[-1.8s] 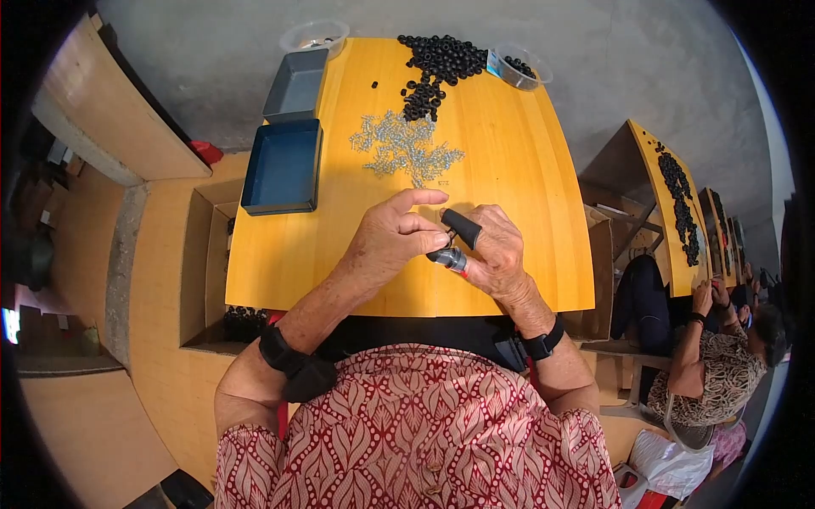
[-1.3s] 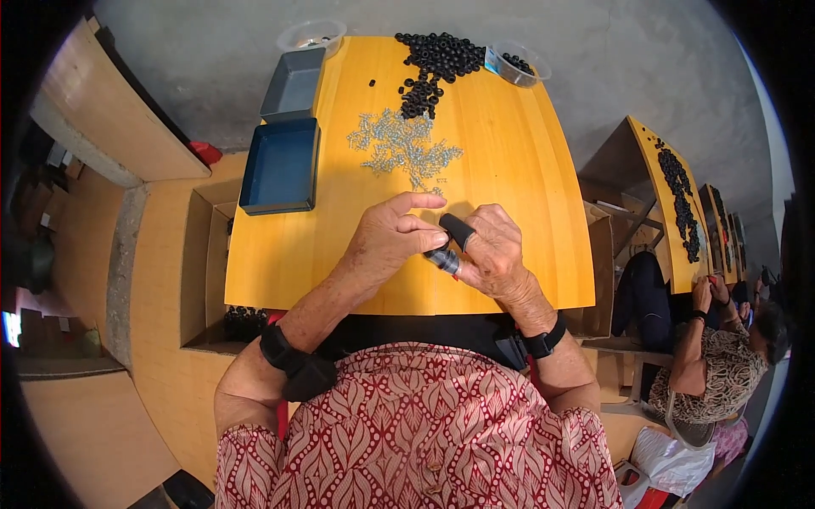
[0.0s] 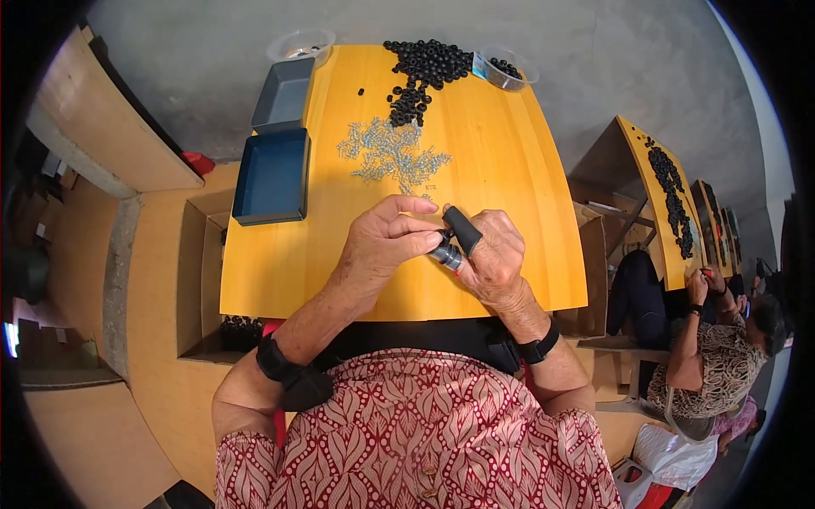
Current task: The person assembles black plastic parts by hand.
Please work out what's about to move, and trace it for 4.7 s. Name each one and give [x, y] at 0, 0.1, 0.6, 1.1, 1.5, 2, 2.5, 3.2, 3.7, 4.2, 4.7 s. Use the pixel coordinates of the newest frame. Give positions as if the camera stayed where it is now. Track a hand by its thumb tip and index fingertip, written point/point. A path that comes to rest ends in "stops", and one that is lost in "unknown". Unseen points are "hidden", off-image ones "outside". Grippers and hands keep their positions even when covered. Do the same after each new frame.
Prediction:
left hand: [434, 238]/[432, 212] [430, 238]/[429, 213] [420, 216]/[421, 200] [434, 236]/[435, 208] [430, 238]/[428, 209] [424, 235]/[412, 204] [432, 233]/[427, 202] [436, 224]/[436, 204] [438, 223]/[457, 230] [409, 202]/[435, 205] [414, 208]/[434, 212]
right hand: [442, 245]/[451, 212] [439, 243]/[448, 211] [431, 252]/[443, 226] [436, 250]/[447, 215] [434, 256]/[439, 221] [431, 251]/[435, 217] [444, 244]/[452, 215] [421, 258]/[433, 246] [414, 272]/[423, 264] [449, 245]/[464, 220] [451, 244]/[462, 219]

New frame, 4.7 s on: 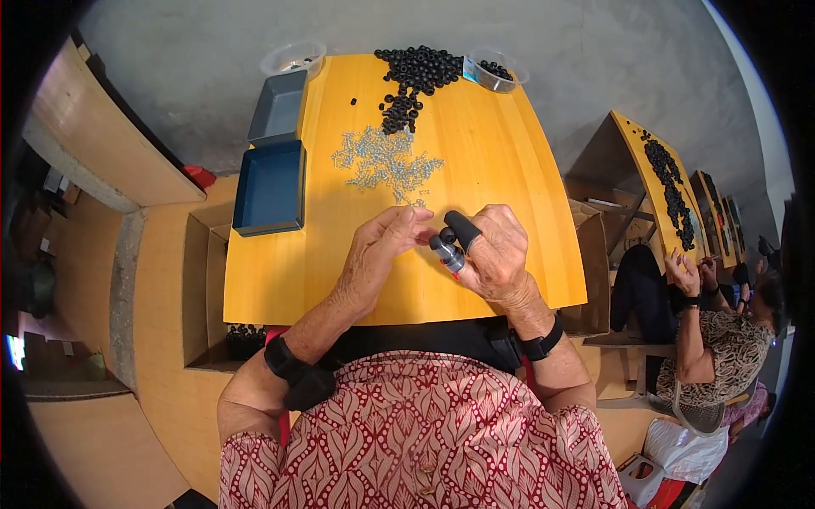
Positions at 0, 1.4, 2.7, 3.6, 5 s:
left hand: [407, 211]/[429, 216] [427, 238]/[429, 216] [194, 208]/[197, 190] [400, 203]/[393, 171] [409, 222]/[403, 180]
right hand: [446, 246]/[455, 221] [432, 250]/[438, 223] [437, 238]/[436, 227] [453, 250]/[453, 235] [644, 226]/[645, 213]

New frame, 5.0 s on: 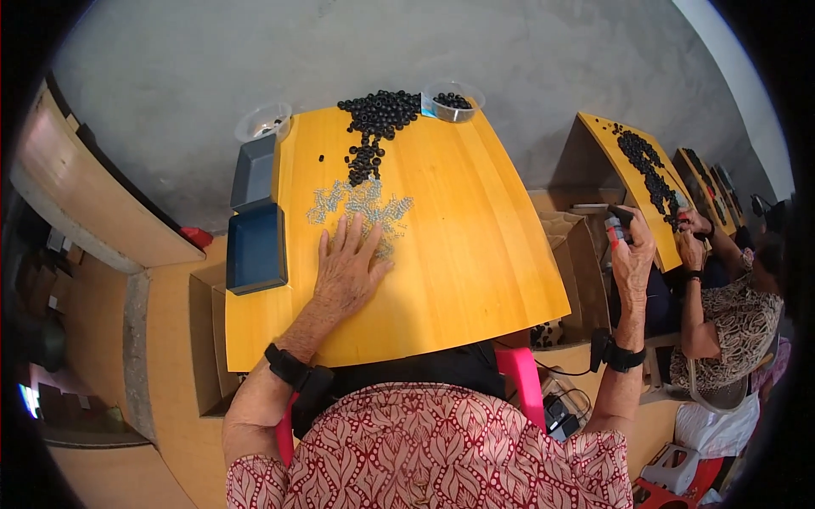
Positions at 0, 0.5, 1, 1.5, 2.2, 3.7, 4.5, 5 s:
left hand: [387, 265]/[376, 227] [393, 265]/[385, 229] [396, 265]/[385, 225] [398, 268]/[386, 231] [384, 249]/[373, 216] [365, 273]/[370, 265] [369, 272]/[374, 266] [373, 272]/[375, 265]
right hand: [616, 226]/[615, 213] [468, 175]/[461, 160] [408, 202]/[407, 189] [392, 163]/[392, 156] [443, 213]/[446, 204] [386, 287]/[387, 277] [419, 211]/[420, 200] [419, 212]/[423, 201]

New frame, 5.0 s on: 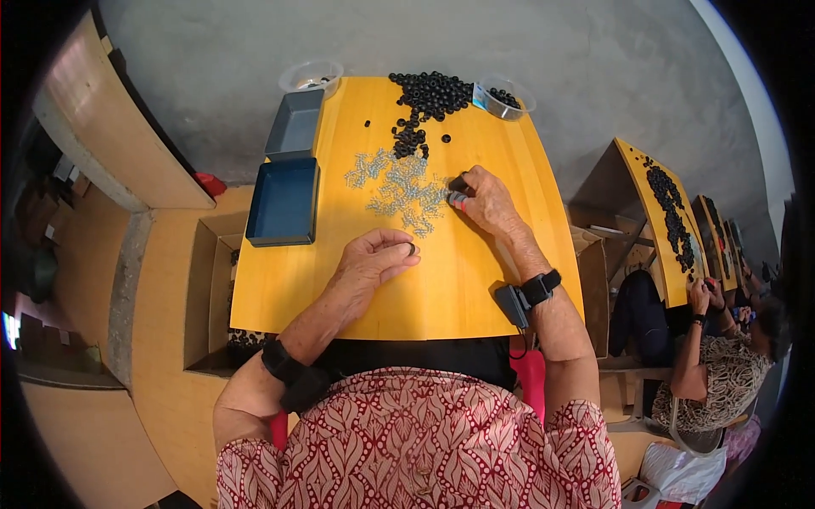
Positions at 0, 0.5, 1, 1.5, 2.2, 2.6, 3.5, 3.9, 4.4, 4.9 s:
small metal spring: hidden hidden hidden hidden [414, 239] [416, 240] [428, 248] hidden hidden hidden
right hand: [456, 197]/[462, 187] [466, 211]/[470, 201] [457, 216]/[459, 203] [465, 217]/[465, 206] [427, 253]/[423, 239] [430, 253]/[429, 236] [446, 260]/[444, 245] [439, 262]/[438, 244] [450, 228]/[445, 212] [450, 141]/[451, 139]

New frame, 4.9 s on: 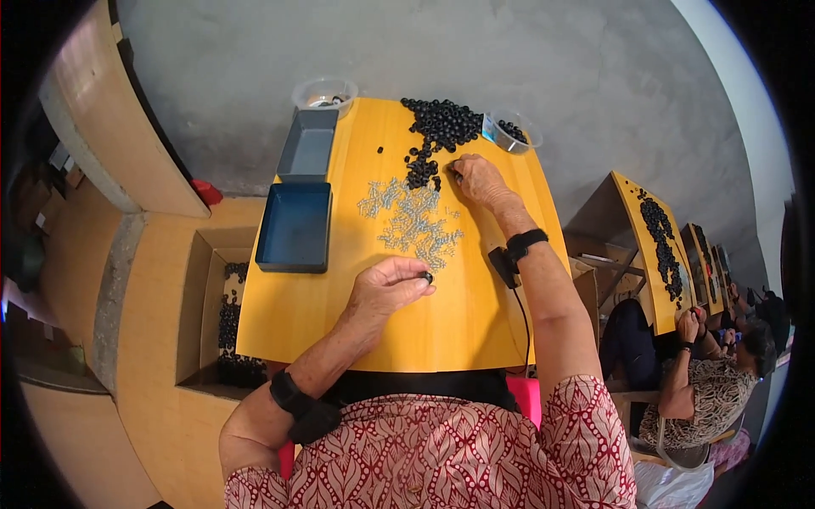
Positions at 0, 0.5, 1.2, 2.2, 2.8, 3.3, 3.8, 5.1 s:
round black plastic shell: [427, 276] [410, 257] [385, 238] [392, 241] [395, 239] [414, 257] [415, 259] [424, 263]
round black plastic cap: [453, 171] [482, 254] stops
small black plastic insert: hidden hidden hidden hidden [418, 240] [428, 259] [427, 262] [433, 277]
left hand: [423, 283]/[423, 269] [407, 266]/[410, 251] [382, 245]/[383, 229] [388, 245]/[390, 233] [390, 245]/[392, 227] [411, 264]/[413, 245] [412, 266]/[415, 248] [422, 274]/[423, 253]
right hand: [455, 171]/[456, 168] [487, 257]/[493, 251] [452, 173]/[458, 162] [437, 171]/[451, 161] [428, 247]/[420, 228] [441, 275]/[438, 254] [433, 278]/[432, 255] [440, 289]/[452, 279]

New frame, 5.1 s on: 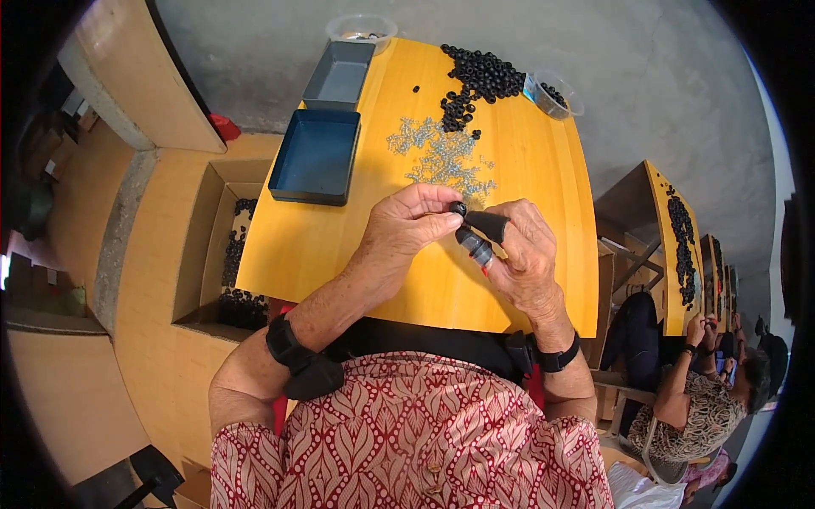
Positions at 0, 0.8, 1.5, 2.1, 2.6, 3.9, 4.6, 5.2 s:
round black plastic shell: [457, 209] [456, 207] [472, 225] [476, 237] [474, 238] [470, 238] [471, 233] [472, 229]
small black plastic insert: [465, 225] [464, 226] [488, 224] [486, 234] [481, 239] hidden hidden hidden
left hand: [453, 220]/[457, 198] [453, 217]/[457, 197] [464, 228]/[473, 209] [471, 239]/[478, 229] [471, 244]/[477, 235] [463, 240]/[467, 235] [465, 228]/[468, 225] [466, 231]/[470, 234]
right hand: [470, 240]/[486, 230] [471, 240]/[476, 222] [496, 237]/[502, 219] [496, 252]/[503, 230] [494, 254]/[504, 241] [475, 258]/[481, 228] [469, 249]/[477, 214] [470, 247]/[483, 218]

